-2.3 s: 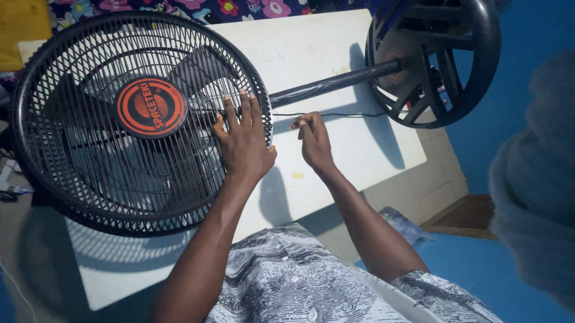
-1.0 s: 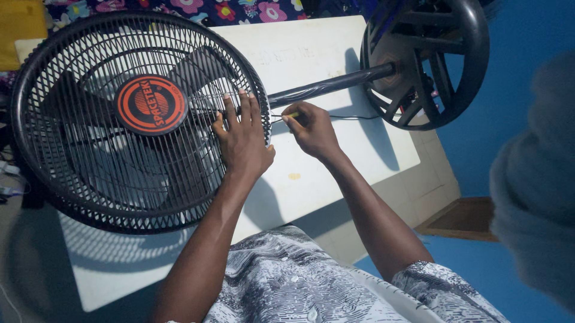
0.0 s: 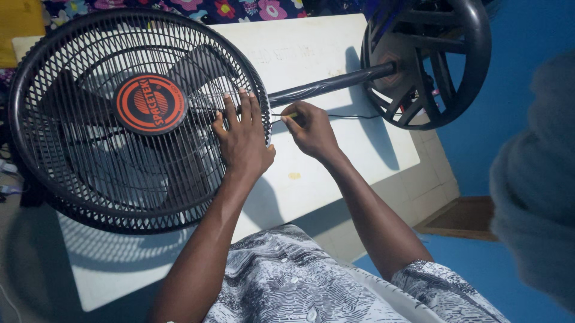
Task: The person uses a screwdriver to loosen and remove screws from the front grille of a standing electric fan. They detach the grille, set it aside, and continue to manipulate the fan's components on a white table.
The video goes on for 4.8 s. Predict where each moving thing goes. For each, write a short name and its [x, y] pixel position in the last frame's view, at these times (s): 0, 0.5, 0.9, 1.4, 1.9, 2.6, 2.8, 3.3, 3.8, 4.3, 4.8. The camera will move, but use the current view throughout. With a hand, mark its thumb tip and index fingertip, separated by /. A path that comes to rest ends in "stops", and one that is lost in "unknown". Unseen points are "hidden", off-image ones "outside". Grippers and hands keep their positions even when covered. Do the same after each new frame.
small yellow-handled screwdriver: [288, 115] [288, 115] [286, 116] [282, 116] [280, 117] stops
right hand: [283, 119]/[284, 116] [283, 120]/[285, 118] [284, 122]/[281, 117] [280, 119]/[277, 118] [280, 119]/[276, 119] [276, 121]/[267, 110] [274, 122]/[269, 112] [275, 122]/[278, 116] [273, 122]/[280, 115] [283, 121]/[277, 112] [274, 118]/[284, 118]

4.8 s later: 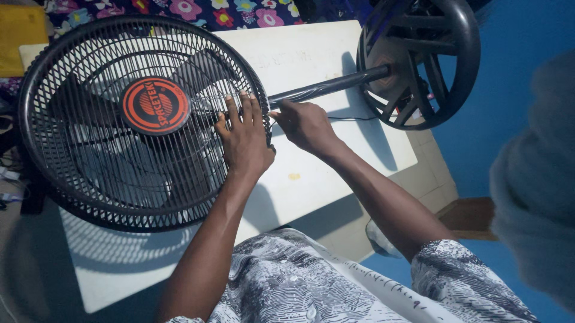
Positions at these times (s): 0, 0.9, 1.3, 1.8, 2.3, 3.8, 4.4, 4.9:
right hand: [273, 116]/[283, 116] [272, 115]/[280, 115] [280, 115]/[280, 112] [271, 116]/[281, 116] [275, 117]/[285, 118] [275, 117]/[279, 113] [284, 118]/[283, 116] [285, 124]/[275, 110]

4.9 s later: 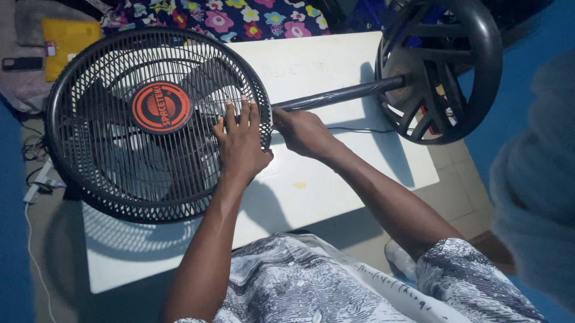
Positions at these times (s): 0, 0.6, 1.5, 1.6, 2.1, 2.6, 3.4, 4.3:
right hand: [278, 125]/[269, 112] [269, 125]/[275, 119] [264, 120]/[280, 131] [268, 118]/[279, 122] [264, 117]/[276, 120] [271, 116]/[276, 109] [269, 118]/[279, 116] [263, 114]/[276, 124]

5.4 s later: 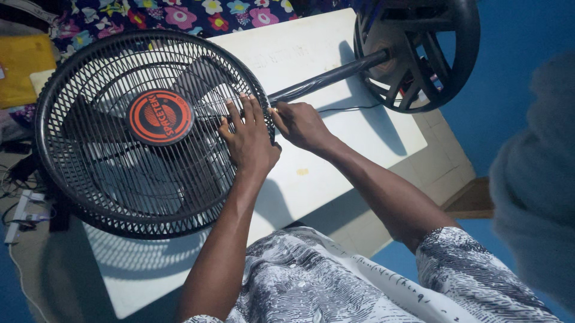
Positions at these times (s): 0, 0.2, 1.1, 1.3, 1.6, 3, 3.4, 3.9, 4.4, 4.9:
small yellow-handled screwdriver: [274, 110] [276, 110] [309, 111] [310, 129] [308, 140] [319, 143] [312, 149] [294, 159] [299, 163] [326, 162]
left hand: [272, 148]/[251, 98] [273, 149]/[251, 98] [276, 145]/[250, 98] [275, 147]/[250, 98] [275, 143]/[250, 98] [220, 178]/[214, 163] [160, 192]/[142, 189] [186, 181]/[129, 195] [202, 177]/[168, 166] [266, 156]/[258, 138]
right hand: [271, 113]/[282, 118] [271, 112]/[281, 118] [303, 109]/[310, 121] [306, 127]/[301, 133] [310, 141]/[305, 146] [317, 147]/[315, 147] [310, 151]/[307, 150] [291, 155]/[281, 149] [289, 164]/[285, 150] [317, 157]/[313, 154]

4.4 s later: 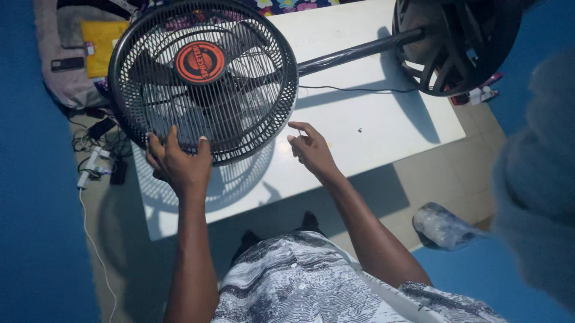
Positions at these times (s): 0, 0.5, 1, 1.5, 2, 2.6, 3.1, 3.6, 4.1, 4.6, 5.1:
small yellow-handled screwdriver: [301, 139] [331, 141] [380, 147] [365, 134] [356, 130] [359, 127] [364, 136] [344, 147] [317, 162] [308, 161] [291, 143]
tiny metal screw: [359, 130] [359, 130] [359, 130] [359, 130] [359, 130] [363, 132] [366, 129] [355, 141] [310, 143] [294, 141] hidden
left hand: [204, 144]/[173, 131] [262, 126]/[254, 107] [320, 134]/[315, 115] [334, 143]/[331, 125] [324, 149]/[320, 132] [322, 151]/[318, 136] [342, 145]/[341, 131] [340, 149]/[338, 143] [302, 147]/[300, 145] [283, 148]/[284, 136] [233, 132]/[233, 122]
right hand: [289, 139]/[289, 126] [322, 135]/[319, 133] [387, 126]/[372, 131] [359, 131]/[361, 128] [357, 134]/[356, 132] [360, 127]/[358, 127] [354, 130]/[354, 136] [339, 141]/[336, 148] [305, 140]/[304, 147] [294, 140]/[294, 142] [278, 131]/[283, 134]

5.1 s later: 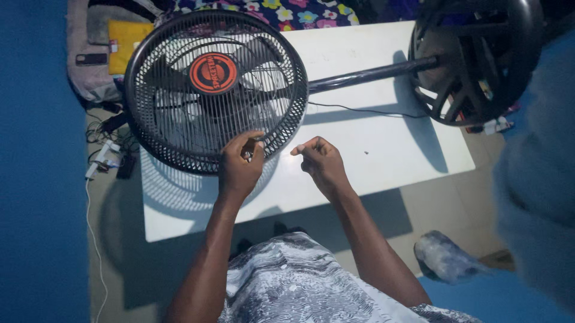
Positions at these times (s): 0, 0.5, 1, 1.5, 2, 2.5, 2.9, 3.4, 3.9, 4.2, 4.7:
small yellow-handled screwdriver: [312, 158] [291, 138] [282, 143] [284, 144] [287, 156] [287, 155] [284, 159] [300, 163] [333, 150] [370, 151] [414, 127]
left hand: [260, 144]/[261, 135] [199, 134]/[200, 124] [193, 124]/[191, 106] [186, 118]/[189, 105] [190, 104]/[194, 97] [211, 93]/[194, 60] [212, 94]/[209, 107] [216, 100]/[212, 105] [251, 78]/[248, 60] [310, 93]/[313, 81] [357, 87]/[358, 80]
right hand: [301, 146]/[304, 149] [272, 130]/[271, 129] [266, 133]/[269, 129] [269, 133]/[272, 131] [273, 144]/[277, 141] [277, 138]/[278, 142] [277, 144]/[278, 149] [290, 148]/[291, 151] [324, 132]/[325, 137] [365, 132]/[362, 139] [412, 109]/[407, 116]

